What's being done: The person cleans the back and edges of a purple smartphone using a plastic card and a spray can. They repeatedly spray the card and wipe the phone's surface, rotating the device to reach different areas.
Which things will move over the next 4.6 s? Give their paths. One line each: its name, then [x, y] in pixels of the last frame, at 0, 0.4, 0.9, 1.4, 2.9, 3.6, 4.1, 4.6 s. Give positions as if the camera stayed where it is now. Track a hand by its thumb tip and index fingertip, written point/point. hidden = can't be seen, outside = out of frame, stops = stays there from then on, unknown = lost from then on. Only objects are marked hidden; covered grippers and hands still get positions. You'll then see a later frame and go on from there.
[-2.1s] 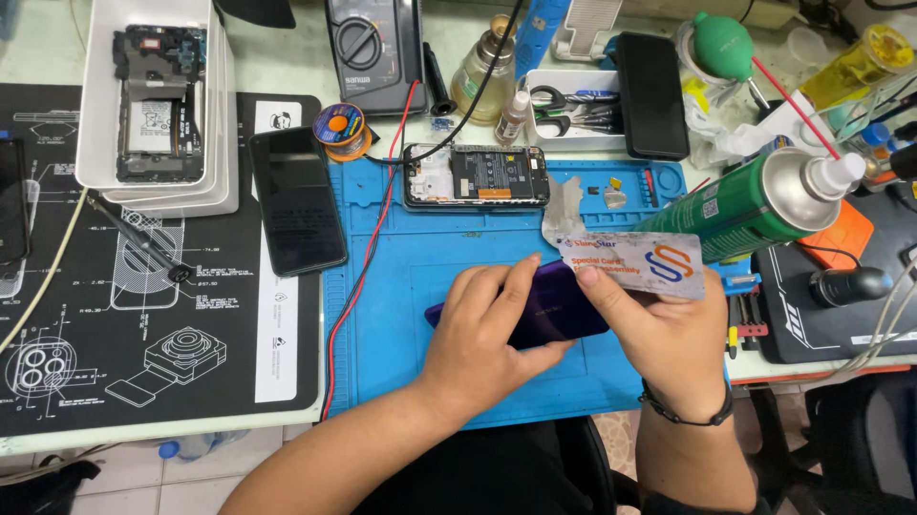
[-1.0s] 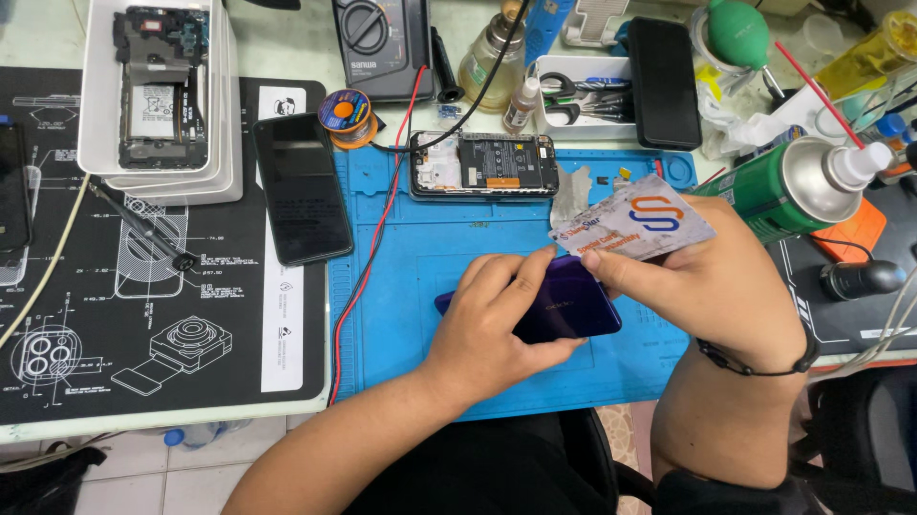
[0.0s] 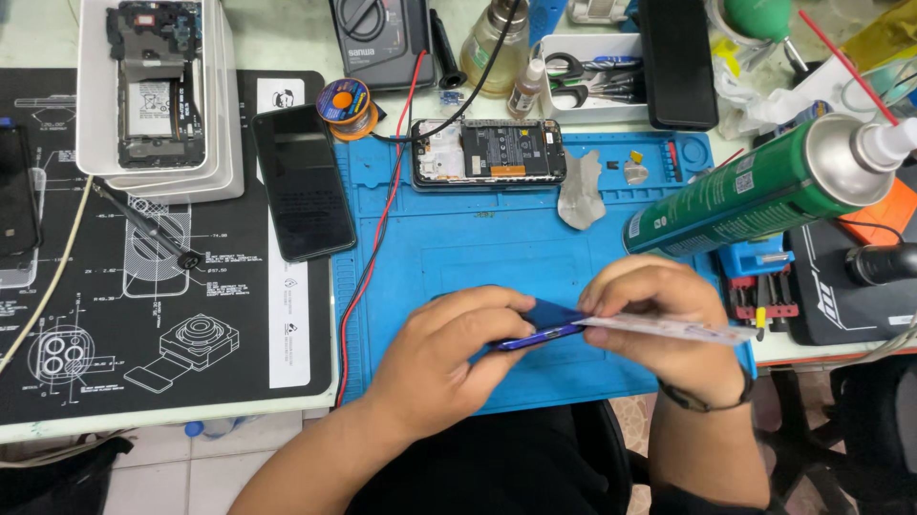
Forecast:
purple smartphone: [536, 323] [497, 311] [478, 294] [477, 283] [480, 283] [489, 279] stops
white printed plastic card: [662, 329] [604, 404] [563, 397] [598, 371] [539, 382] [545, 371] [544, 370] [571, 364]
left hand: [525, 355]/[526, 326] [488, 356]/[479, 334] [515, 358]/[483, 315] [522, 336]/[490, 311] [520, 330]/[492, 302] [521, 323]/[496, 290] [525, 322]/[493, 286] [530, 326]/[498, 289]
right hand: [586, 342]/[608, 313] [530, 377]/[559, 345] [517, 361]/[530, 337] [537, 347]/[556, 330] [524, 370]/[538, 333] [522, 353]/[554, 308] [524, 365]/[549, 311] [545, 331]/[557, 309]

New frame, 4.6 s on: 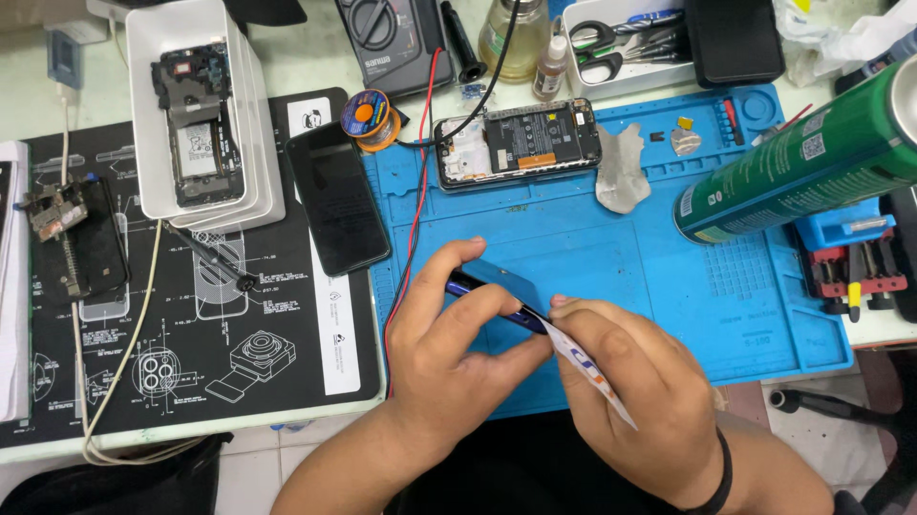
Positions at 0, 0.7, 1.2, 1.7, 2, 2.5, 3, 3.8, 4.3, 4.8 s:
white printed plastic card: [589, 372] [562, 389] [563, 386] [576, 411] [577, 404] [583, 399] [568, 397] [611, 418] [572, 391] [544, 396]
left hand: [547, 330]/[504, 299] [538, 333]/[507, 297] [539, 333]/[508, 297] [507, 322]/[485, 316] [508, 322]/[487, 316] [514, 317]/[488, 317] [520, 310]/[494, 314] [521, 314]/[495, 318] [518, 343]/[496, 303] [559, 486]/[485, 319]
right hand: [561, 337]/[568, 316] [548, 357]/[567, 323] [558, 359]/[569, 312] [535, 356]/[558, 337] [533, 349]/[556, 339] [546, 350]/[560, 330] [553, 365]/[564, 320] [561, 369]/[588, 354] [556, 351]/[567, 319] [577, 397]/[605, 325]

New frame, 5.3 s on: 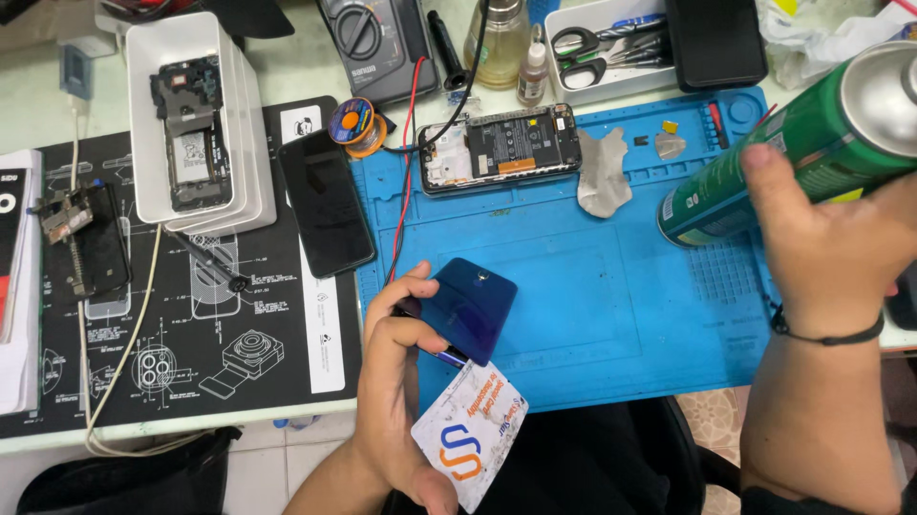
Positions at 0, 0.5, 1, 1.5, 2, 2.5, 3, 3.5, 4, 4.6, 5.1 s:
purple smartphone: [467, 308] [458, 314] [457, 317] [459, 317] [469, 314] [473, 310] [479, 312] [472, 299] [471, 289] [479, 291] [487, 295]
white printed plastic card: [470, 432] [471, 426] [481, 414] [484, 416] [503, 422] [521, 422] [547, 409] [562, 415] [562, 384] [589, 389] [570, 393]
green spray can with red straw: [795, 157] [719, 400] [683, 413] [681, 411] [780, 213] [754, 177] stops
left hand: [443, 511]/[437, 339] [452, 509]/[430, 335] [472, 491]/[437, 330] [473, 492]/[438, 338] [507, 504]/[446, 349] [535, 512]/[452, 353] [501, 403]/[463, 346] [492, 330]/[459, 340] [496, 311]/[461, 330] [499, 309]/[476, 312] [490, 318]/[474, 326]
right hand: [755, 173]/[836, 127] [682, 435]/[697, 328] [653, 456]/[640, 346] [648, 460]/[631, 347] [749, 235]/[829, 184] [734, 245]/[854, 160] [531, 408]/[545, 372] [528, 399]/[550, 368] [530, 365]/[551, 338] [537, 355]/[561, 336] [533, 376]/[554, 344]

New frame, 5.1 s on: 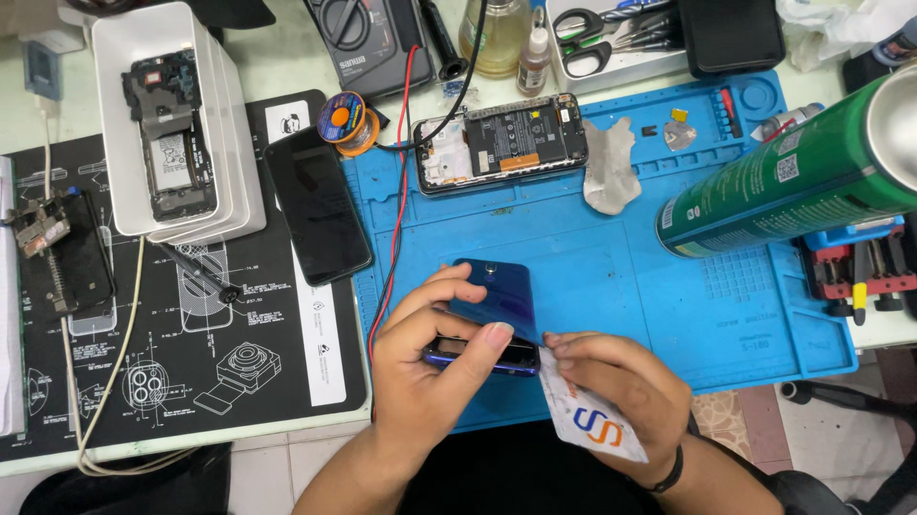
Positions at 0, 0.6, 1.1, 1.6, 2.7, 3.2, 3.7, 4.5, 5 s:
purple smartphone: [496, 305] [502, 296] [504, 298] [501, 293] [499, 297] [508, 313] [529, 314] [509, 315] [509, 313]
white printed plastic card: [587, 411] [582, 397] [575, 388] [633, 418] [591, 373] [602, 380] [626, 370] [600, 366] [600, 366]
green spray can with red straw: [788, 177] [788, 177] [788, 177] [788, 177] [788, 177] [788, 177] [788, 177] [851, 349] [752, 432]
left hand: [500, 331]/[482, 338] [501, 313]/[482, 344] [510, 326]/[499, 322] [514, 317]/[499, 329] [528, 349]/[511, 325] [509, 381]/[505, 372] [537, 387]/[539, 381] [524, 383]/[513, 385] [528, 383]/[514, 383]
right hand: [547, 390]/[570, 359] [547, 375]/[564, 346] [545, 371]/[563, 335] [579, 390]/[599, 353] [557, 358]/[563, 322] [561, 367]/[574, 334] [596, 348]/[604, 307] [779, 353]/[905, 233] [712, 444]/[704, 326]

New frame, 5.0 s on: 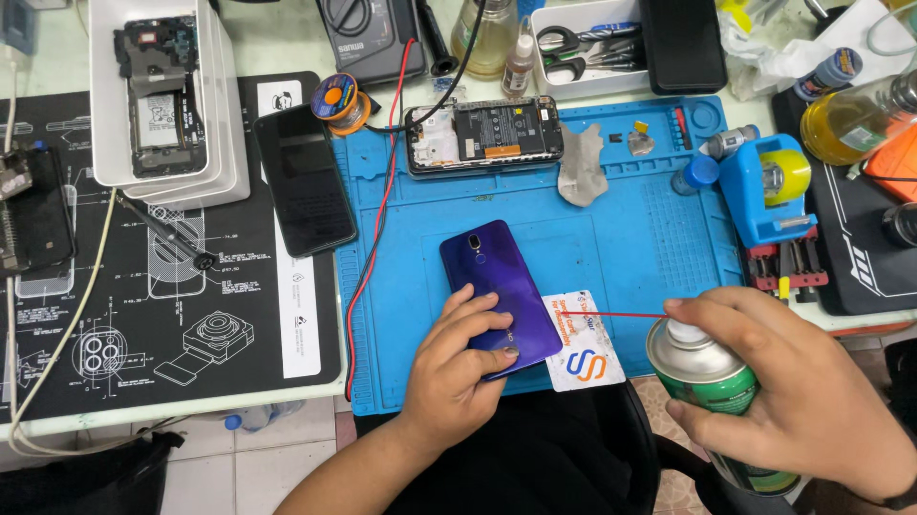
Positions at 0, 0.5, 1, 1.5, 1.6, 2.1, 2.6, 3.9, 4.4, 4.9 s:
purple smartphone: [500, 293] [500, 294] [501, 294] [511, 299] [508, 298] [489, 281] [492, 281] [490, 274] [503, 265] [508, 261]
white printed plastic card: [582, 340] [582, 340] [582, 340] [589, 348] [586, 346] [543, 329] [544, 336] [577, 334] [581, 337] [558, 329]
green spray can with red straw: [714, 393] [708, 383] [760, 195] [750, 185] stops
left hand: [514, 360]/[503, 358] [514, 361]/[505, 359] [509, 354]/[507, 353] [506, 359]/[510, 350] [502, 354]/[503, 342] [484, 315]/[468, 302] [517, 330]/[488, 302] [520, 319]/[486, 278] [534, 301]/[503, 263] [549, 302]/[511, 266]
right hand: [678, 411]/[676, 303] [678, 399]/[683, 297] [759, 205]/[822, 154] [682, 333]/[716, 289] [602, 367]/[618, 314] [532, 325]/[547, 297] [528, 328]/[550, 299] [539, 323]/[559, 306] [534, 317]/[565, 303] [531, 317]/[544, 292]

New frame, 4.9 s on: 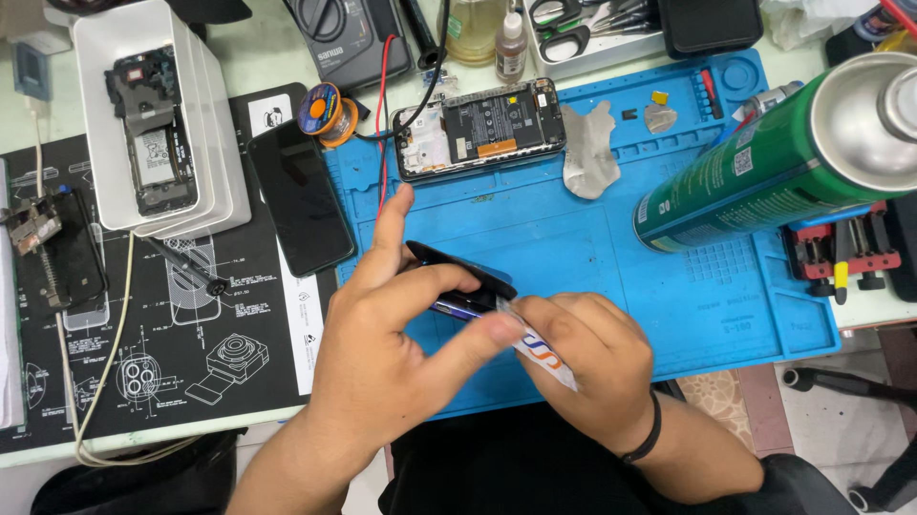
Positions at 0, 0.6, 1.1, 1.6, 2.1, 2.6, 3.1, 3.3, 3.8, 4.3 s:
green spray can with red straw: [761, 164] [761, 164] [761, 164] [761, 164] [798, 163] [685, 378] [651, 366] [650, 382] [643, 365] [651, 362]
left hand: [512, 328]/[473, 287] [528, 360]/[474, 289] [533, 389]/[472, 310] [508, 380]/[468, 322] [504, 376]/[465, 321] [509, 374]/[472, 314] [511, 381]/[470, 320] [510, 380]/[472, 320] [513, 378]/[475, 317] [517, 383]/[479, 318]
right hand: [515, 331]/[521, 306] [518, 352]/[524, 298] [550, 365]/[552, 331] [600, 428]/[612, 325] [736, 202]/[865, 119] [663, 440]/[630, 347] [638, 423]/[589, 344] [639, 432]/[580, 357] [644, 445]/[567, 364] [652, 456]/[553, 365]

